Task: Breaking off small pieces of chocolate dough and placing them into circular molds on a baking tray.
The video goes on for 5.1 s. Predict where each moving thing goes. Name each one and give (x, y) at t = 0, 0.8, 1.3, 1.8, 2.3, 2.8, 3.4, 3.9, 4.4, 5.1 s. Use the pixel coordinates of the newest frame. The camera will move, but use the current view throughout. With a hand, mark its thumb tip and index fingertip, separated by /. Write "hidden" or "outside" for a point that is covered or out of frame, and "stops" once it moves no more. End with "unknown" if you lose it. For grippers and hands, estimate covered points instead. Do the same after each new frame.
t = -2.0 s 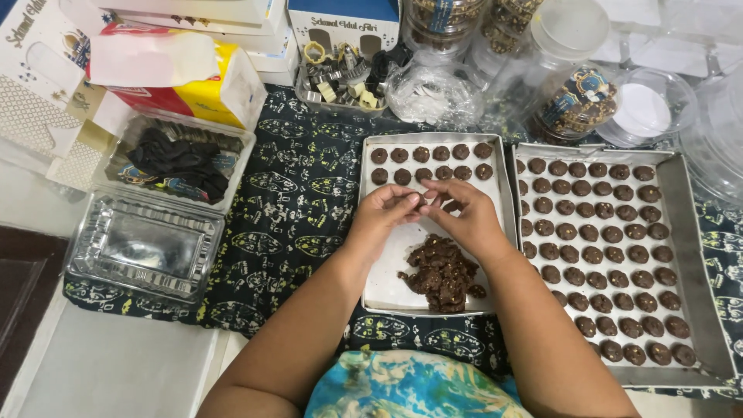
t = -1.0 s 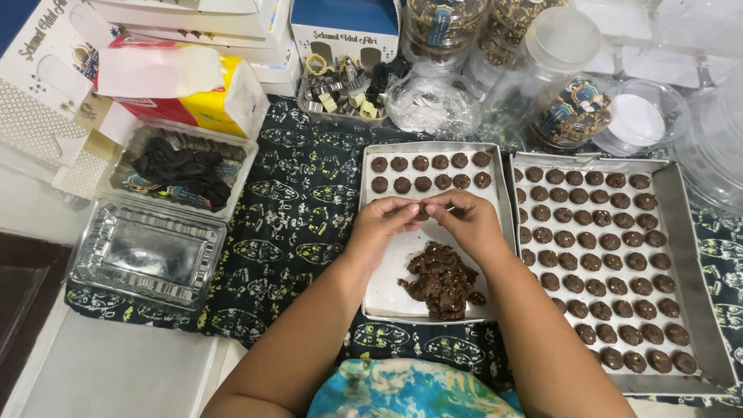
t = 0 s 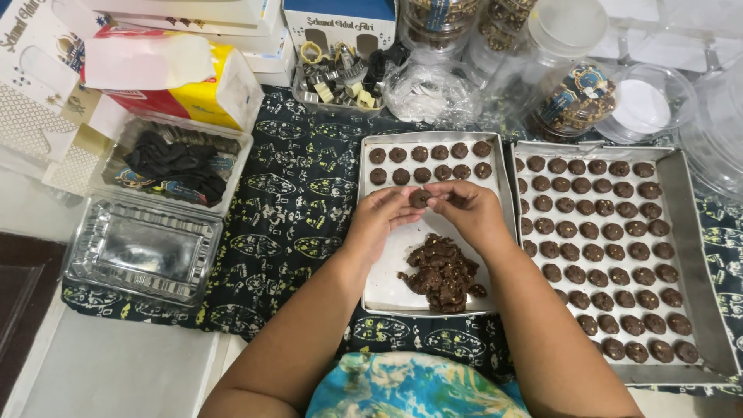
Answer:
small round chocolate dough piece: (419, 199) (428, 195) (420, 198) (419, 201) (413, 200) (398, 182) hidden hidden (400, 197) (400, 197)
left hand: (409, 192)/(415, 189) (415, 194)/(419, 185) (420, 200)/(419, 189) (418, 197)/(420, 191) (411, 194)/(412, 183) (388, 178)/(392, 167) (405, 205)/(405, 194) (407, 204)/(413, 197) (447, 258)/(445, 237) (437, 239)/(435, 228)
right hand: (426, 203)/(427, 187) (424, 207)/(428, 179) (420, 209)/(421, 185) (418, 209)/(421, 185) (418, 210)/(420, 178) (453, 181)/(452, 161) (450, 183)/(449, 166) stops

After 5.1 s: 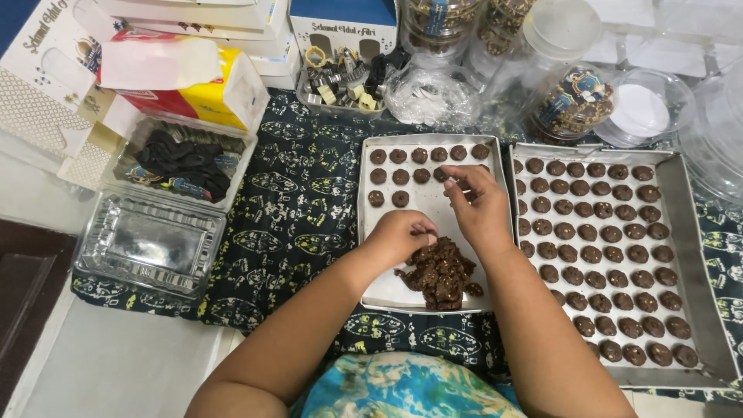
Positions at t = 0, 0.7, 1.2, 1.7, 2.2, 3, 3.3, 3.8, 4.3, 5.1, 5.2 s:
small round chocolate dough piece: hidden hidden (403, 220) (402, 217) (411, 217) (411, 207) (415, 207) (418, 208) (424, 207) (416, 210) (415, 211)
left hand: (435, 240)/(434, 230) (423, 234)/(426, 227) (412, 230)/(415, 219) (412, 226)/(414, 215) (429, 226)/(430, 212) (404, 197)/(411, 191) (414, 205)/(414, 194) (415, 207)/(417, 194) (417, 208)/(424, 198) (415, 208)/(414, 201) (413, 207)/(414, 200)
right hand: (450, 182)/(447, 168) (449, 183)/(446, 169) (448, 184)/(443, 170) (447, 184)/(443, 170) (447, 183)/(442, 170) (441, 219)/(441, 212) (438, 235)/(438, 231) (419, 213)/(423, 201) (422, 211)/(427, 194) (414, 213)/(419, 201) (416, 211)/(418, 202)

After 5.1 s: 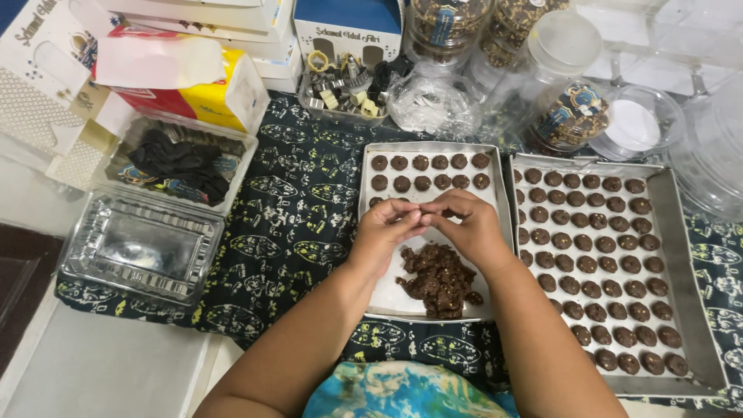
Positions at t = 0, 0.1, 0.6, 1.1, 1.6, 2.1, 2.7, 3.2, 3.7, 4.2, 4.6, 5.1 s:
right hand: (419, 219)/(423, 207) (420, 217)/(423, 208) (423, 217)/(425, 206) (418, 265)/(417, 259) (423, 222)/(424, 204) (424, 211)/(426, 203) (422, 219)/(427, 201) (419, 226)/(424, 197) (423, 218)/(426, 193) (427, 216)/(430, 194) (424, 217)/(429, 202) (421, 225)/(423, 199)

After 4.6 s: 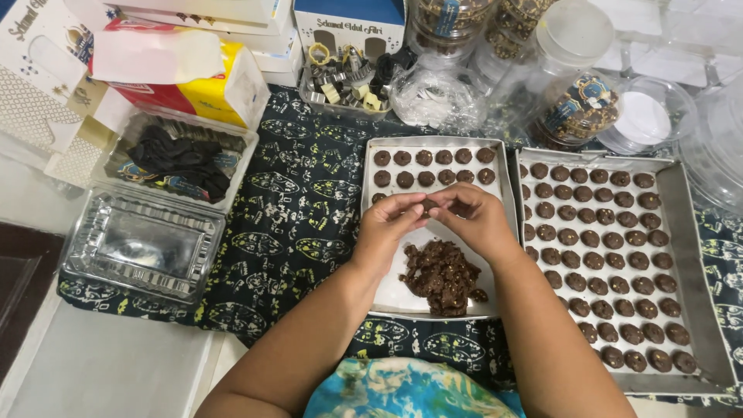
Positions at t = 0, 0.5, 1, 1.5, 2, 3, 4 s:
right hand: (428, 213)/(432, 198) (424, 221)/(426, 195) (427, 218)/(428, 192) (428, 210)/(427, 194) (422, 219)/(420, 195) (419, 228)/(419, 193) (418, 224)/(416, 192)

